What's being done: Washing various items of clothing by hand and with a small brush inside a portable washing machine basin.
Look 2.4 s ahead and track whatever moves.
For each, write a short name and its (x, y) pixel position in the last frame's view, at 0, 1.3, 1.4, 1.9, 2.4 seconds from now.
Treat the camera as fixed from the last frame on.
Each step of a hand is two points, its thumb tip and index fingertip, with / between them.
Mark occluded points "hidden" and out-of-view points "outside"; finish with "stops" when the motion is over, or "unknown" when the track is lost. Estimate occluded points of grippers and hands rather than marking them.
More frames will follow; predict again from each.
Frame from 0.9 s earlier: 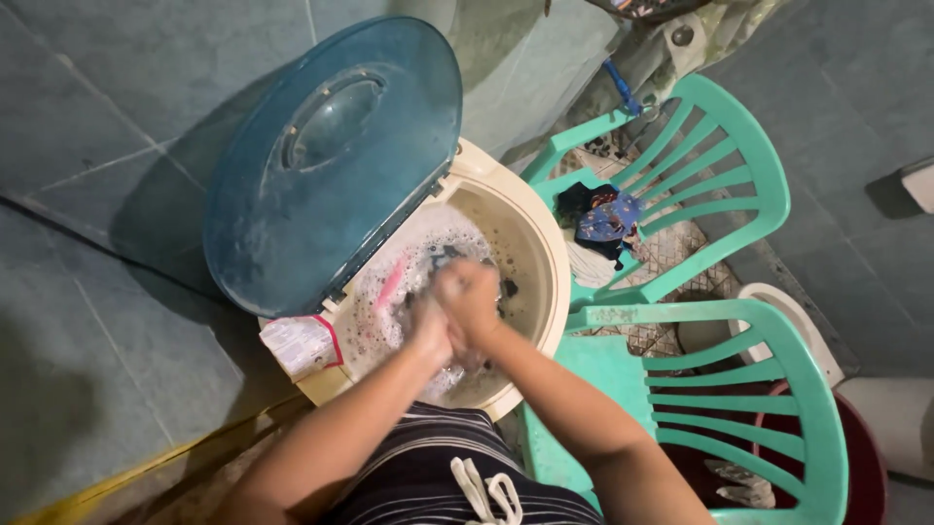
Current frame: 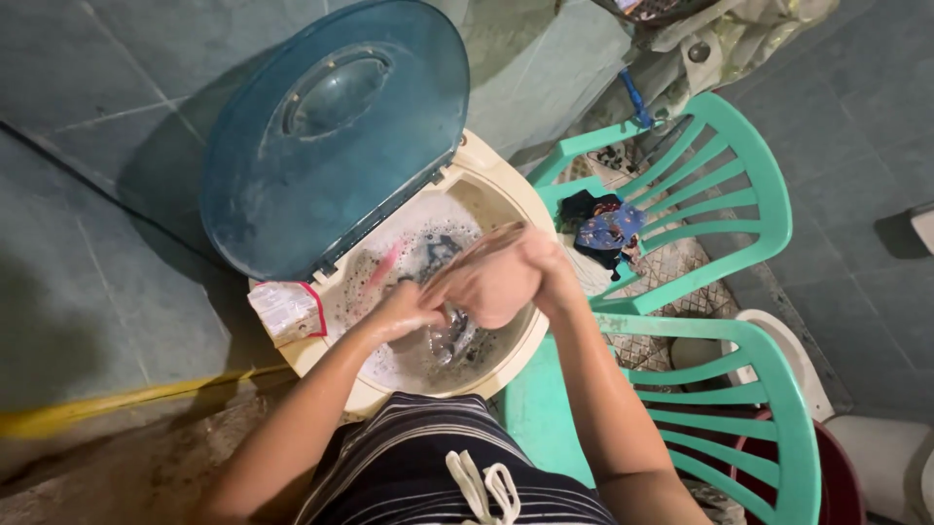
pale pink wet garment: (486, 280) (438, 309) (441, 310) (444, 316) (443, 333)
left hand: (447, 321)/(441, 317) (428, 248)/(435, 267) (424, 257)/(435, 272) (428, 267)/(445, 275) (447, 306)/(456, 314)
right hand: (519, 253)/(509, 235) (423, 292)/(433, 298) (410, 294)/(432, 305) (440, 262)/(438, 265) (458, 253)/(457, 261)

